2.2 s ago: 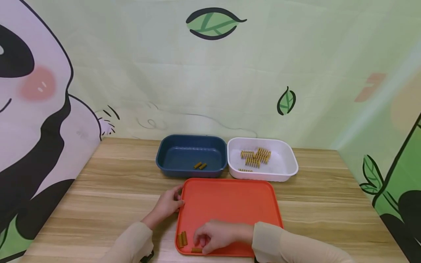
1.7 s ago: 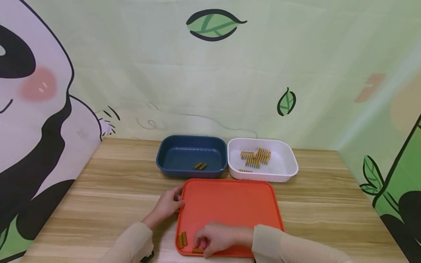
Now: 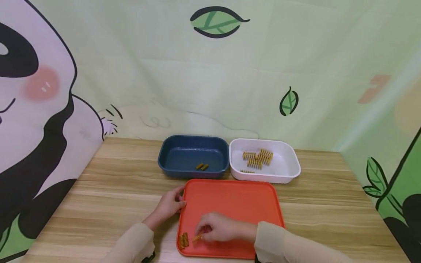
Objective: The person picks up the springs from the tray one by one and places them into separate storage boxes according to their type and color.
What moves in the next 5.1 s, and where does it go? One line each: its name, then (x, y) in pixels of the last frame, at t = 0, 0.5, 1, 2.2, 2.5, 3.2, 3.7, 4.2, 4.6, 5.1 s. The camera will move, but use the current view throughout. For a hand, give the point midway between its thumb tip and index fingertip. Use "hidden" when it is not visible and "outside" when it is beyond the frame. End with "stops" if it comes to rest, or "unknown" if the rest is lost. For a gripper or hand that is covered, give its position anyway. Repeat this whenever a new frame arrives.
small gold coil spring: (197, 238) (197, 228) (199, 214) (201, 190) (202, 184) (201, 175) (200, 167) (200, 165) (199, 162) (201, 161)
right hand: (197, 228) (197, 219) (199, 206) (202, 185) (202, 179) (201, 170) (201, 163) (200, 161) stops

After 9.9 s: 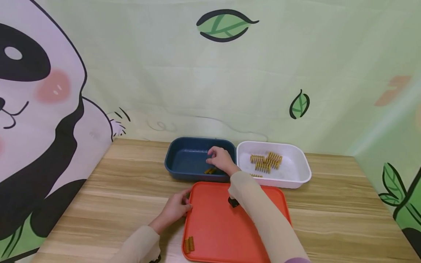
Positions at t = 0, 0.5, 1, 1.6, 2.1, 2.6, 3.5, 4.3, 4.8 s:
right hand: (206, 156) (204, 157) (203, 158) (201, 165) (199, 171) (200, 178) (200, 198) (196, 213) (194, 220)

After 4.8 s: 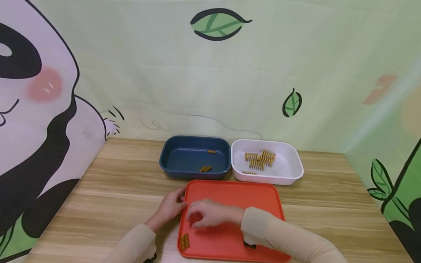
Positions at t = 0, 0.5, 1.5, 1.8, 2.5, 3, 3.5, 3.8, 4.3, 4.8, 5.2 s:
small gold coil spring: (187, 240) (187, 240) (186, 240) (188, 241) (191, 241) (193, 235) (195, 228) (196, 217) (197, 205) (199, 195) (199, 186)
right hand: (190, 217) (187, 226) (185, 231) (188, 231) (193, 229) (195, 224) (197, 219) (197, 209) (198, 199) (200, 189) (200, 180)

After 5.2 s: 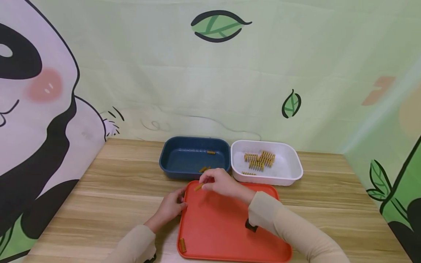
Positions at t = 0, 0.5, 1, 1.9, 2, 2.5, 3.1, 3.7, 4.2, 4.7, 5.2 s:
small gold coil spring: (199, 187) (200, 177) (202, 169) (203, 165) (203, 165) (202, 164) (202, 161) (202, 162) (202, 161) (203, 162) (205, 163)
right hand: (199, 181) (200, 173) (202, 165) (203, 161) (203, 161) (202, 160) (202, 158) (202, 158) (201, 157) (203, 158) (205, 159)

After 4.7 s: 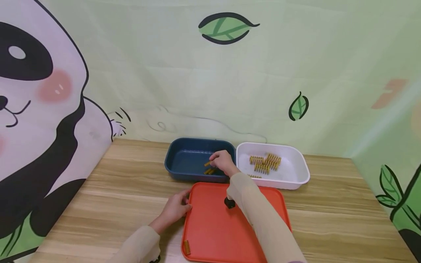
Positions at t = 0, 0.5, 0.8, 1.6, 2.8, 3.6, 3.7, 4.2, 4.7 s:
right hand: (208, 159) (210, 161) (210, 161) (206, 161) (205, 158) (202, 162) (202, 163) (201, 168) (200, 173)

